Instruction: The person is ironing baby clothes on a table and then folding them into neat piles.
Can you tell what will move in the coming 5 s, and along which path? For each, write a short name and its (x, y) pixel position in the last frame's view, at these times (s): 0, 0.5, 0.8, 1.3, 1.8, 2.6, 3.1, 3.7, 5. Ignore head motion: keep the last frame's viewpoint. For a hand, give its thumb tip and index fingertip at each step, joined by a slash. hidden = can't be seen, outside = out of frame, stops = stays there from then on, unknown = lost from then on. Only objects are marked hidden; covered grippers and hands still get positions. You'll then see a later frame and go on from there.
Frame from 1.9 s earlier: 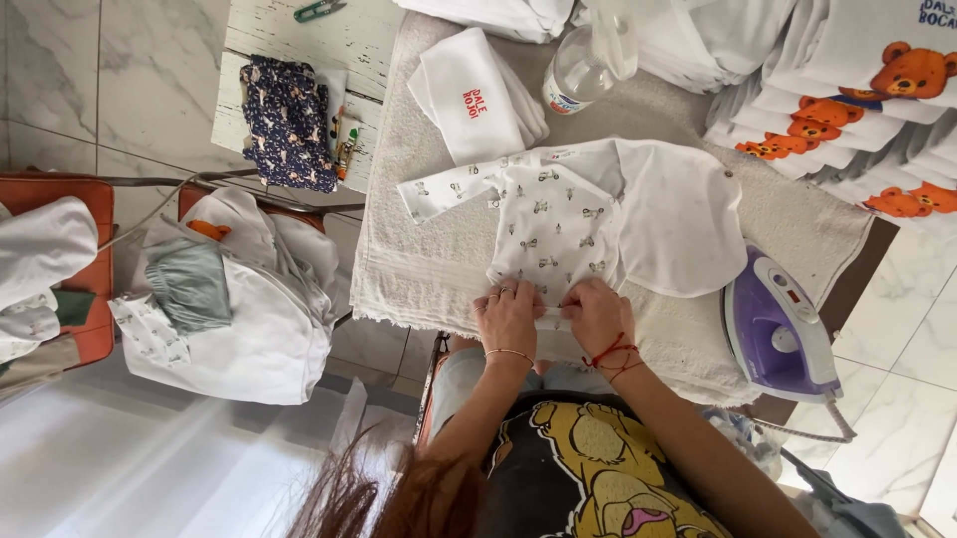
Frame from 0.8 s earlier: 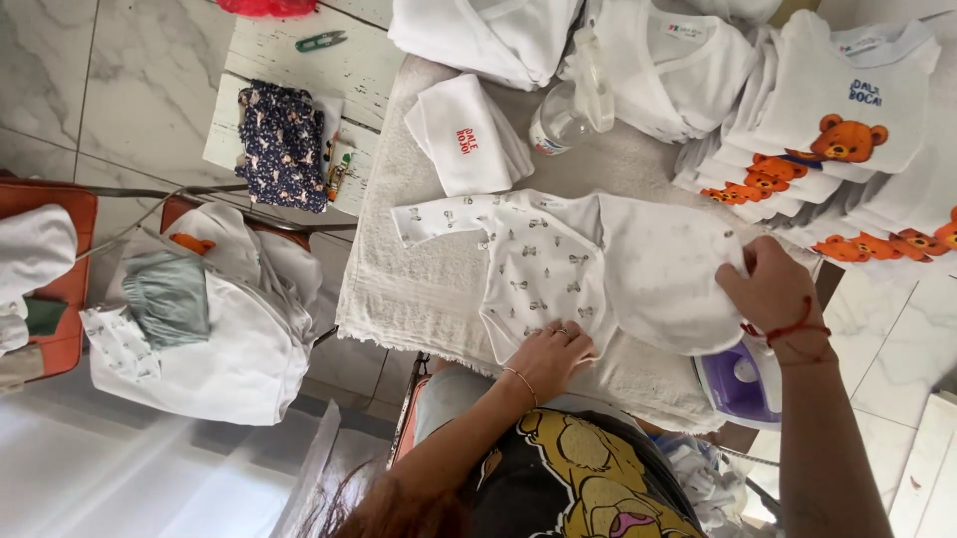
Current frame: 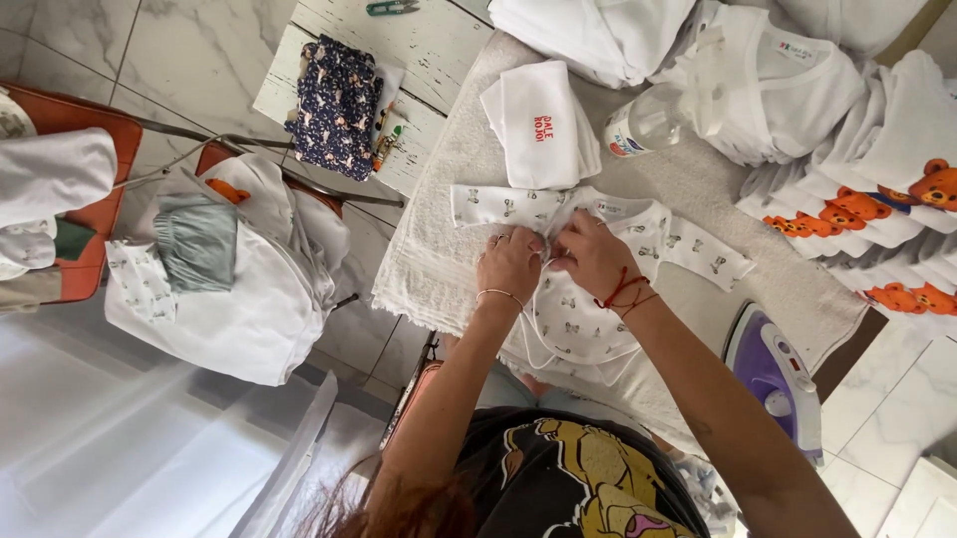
white printed baby bodysuit: (586, 281) (592, 279) (594, 279) (595, 279) (593, 277) (599, 279) (600, 275) (695, 318) (617, 290)
left hand: (539, 259)/(530, 249) (536, 242)/(547, 244) (546, 251)/(549, 239) (564, 255)/(559, 242) (557, 256)/(552, 242) (555, 257)/(550, 241) (503, 215)/(491, 199) (413, 317)/(432, 338) (582, 402)/(602, 370)
right hand: (553, 264)/(562, 251) (563, 266)/(571, 263) (564, 261)/(567, 259) (567, 256)/(574, 253) (563, 250)/(571, 244) (560, 253)/(567, 252) (725, 249)/(744, 241) (915, 397)/(911, 388) (701, 392)/(683, 384)

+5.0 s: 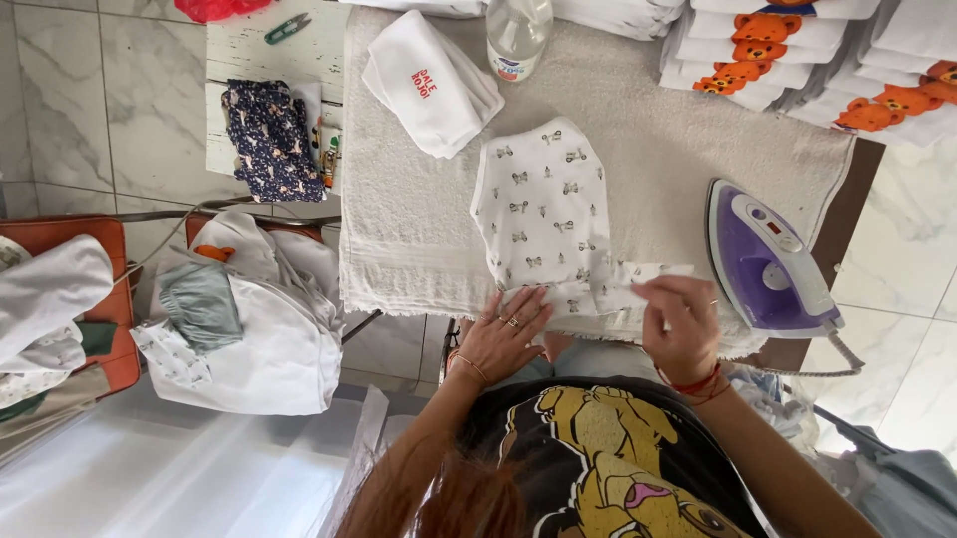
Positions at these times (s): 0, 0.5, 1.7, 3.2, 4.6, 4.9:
white printed baby bodysuit: (544, 221) (538, 222) (531, 222) (544, 245) (537, 252) (538, 251)
left hand: (550, 341)/(555, 304) (526, 303)/(514, 301) (520, 264)/(503, 212) (510, 211)/(513, 194) (476, 216)/(494, 220) (463, 217)/(478, 210)
right hand: (660, 294)/(635, 291) (583, 309)/(580, 300) (554, 281)/(554, 223) (557, 203)/(561, 167) (585, 205)/(559, 197) (600, 229)/(559, 220)

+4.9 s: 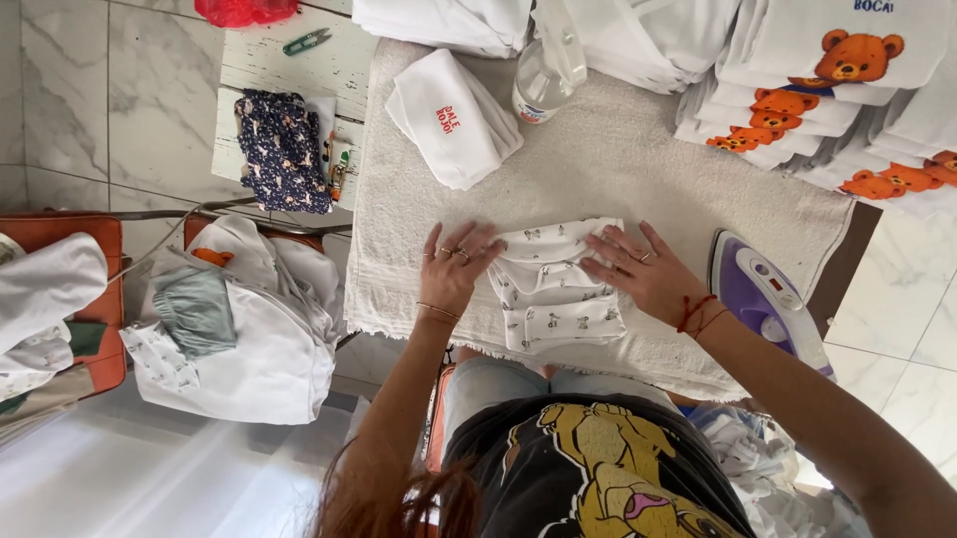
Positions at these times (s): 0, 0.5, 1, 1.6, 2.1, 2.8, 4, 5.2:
white printed baby bodysuit: (558, 288) (555, 284) (560, 287) (556, 285) (562, 257) (556, 254) (571, 247) (280, 157)
left hand: (485, 249)/(501, 244) (536, 291)/(521, 290) (542, 263)/(540, 226) (523, 346)/(539, 336) (505, 244)/(498, 232) (515, 288)/(497, 294) (528, 272)/(506, 274) (236, 222)/(251, 221)
right hand: (619, 270)/(581, 260) (582, 284)/(584, 277) (574, 271)/(568, 234) (606, 342)/(585, 331) (595, 249)/(599, 237) (608, 218)/(618, 213) (584, 254)/(615, 241) (203, 116)/(203, 87)

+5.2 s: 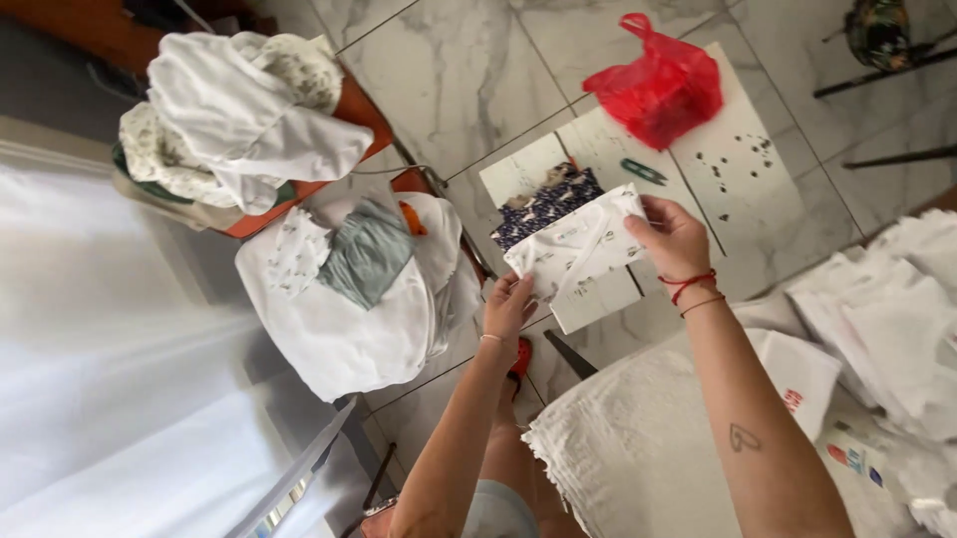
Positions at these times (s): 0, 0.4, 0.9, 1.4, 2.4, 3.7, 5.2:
white printed baby bodysuit: (577, 244) (550, 223) stops
dark green baby pants: hidden hidden hidden hidden (112, 180) (376, 308) (422, 283)
dark green baby pants: hidden hidden hidden hidden (2, 242) (288, 364) (116, 299)
plain white baby garment: (251, 123) (251, 123) (251, 123) (287, 66) (326, 122) (295, 106) (295, 106)
cream leaf-print baby garment: (162, 152) (162, 152) (214, 146) (247, 104) (254, 53) (242, 171) (242, 171)
left hand: (530, 275)/(526, 275) (446, 314)/(439, 314) (164, 164)/(145, 190) (278, 166)/(280, 165) outside (380, 356)/(360, 327) outside/(7, 256)
right hand: (626, 219)/(642, 199) (565, 295)/(577, 274) (371, 237)/(368, 218) (176, 158)/(180, 106) (232, 81)/(233, 77) (389, 340)/(387, 315) (449, 328)/(433, 306)

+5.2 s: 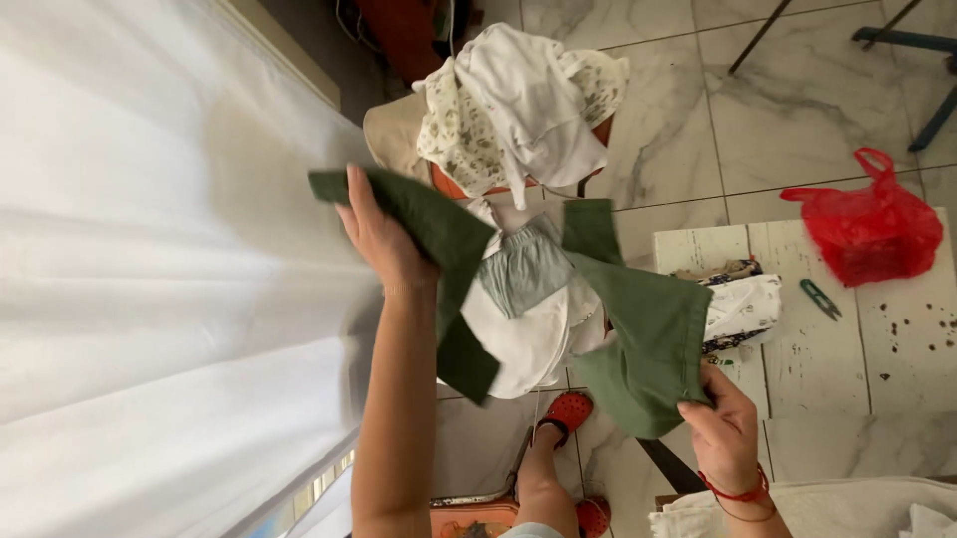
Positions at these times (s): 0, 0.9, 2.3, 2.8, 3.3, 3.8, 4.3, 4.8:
dark green baby pants: (643, 336) outside outside outside outside outside outside outside
dark green baby pants: (446, 254) outside hidden hidden hidden hidden hidden hidden
left hand: (353, 174)/(346, 170) outside outside outside outside outside outside outside
right hand: (687, 400)/(671, 370) outside outside outside outside outside outside outside

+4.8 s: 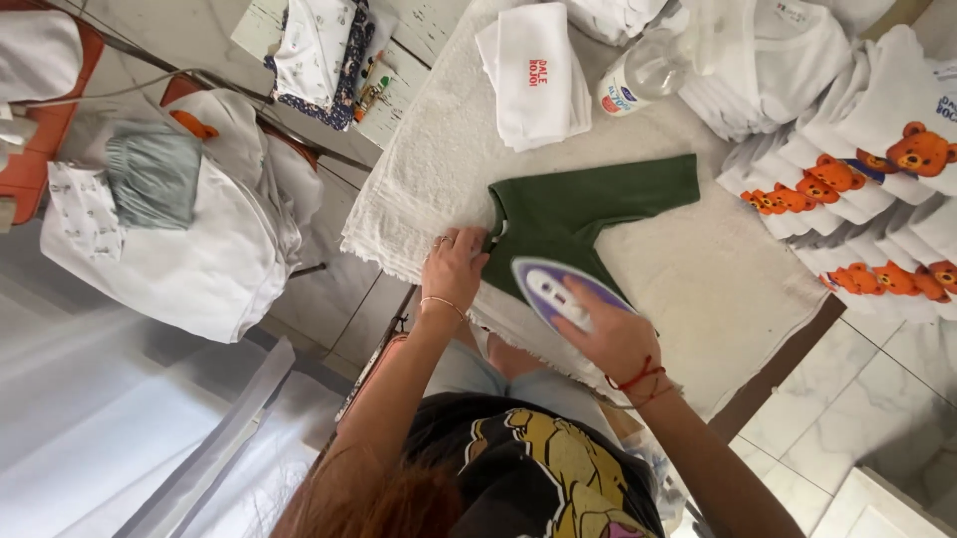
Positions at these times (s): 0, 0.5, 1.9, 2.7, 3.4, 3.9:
purple and white iron: (571, 306) (601, 329) (719, 357) (550, 265) (557, 253) (707, 281)
dark green baby pants: (556, 229) (558, 232) (530, 252) (494, 253) (502, 251) (544, 267)
left hand: (488, 259)/(475, 248) (485, 261)/(482, 239) (521, 200)/(510, 187) (491, 194)/(482, 185) (495, 190)/(483, 185) (527, 262)/(507, 238)
right hand: (556, 320)/(564, 283) (588, 332)/(614, 296) (719, 341)/(721, 329) (538, 270)/(541, 229) (535, 248)/(557, 212) (679, 268)/(723, 248)

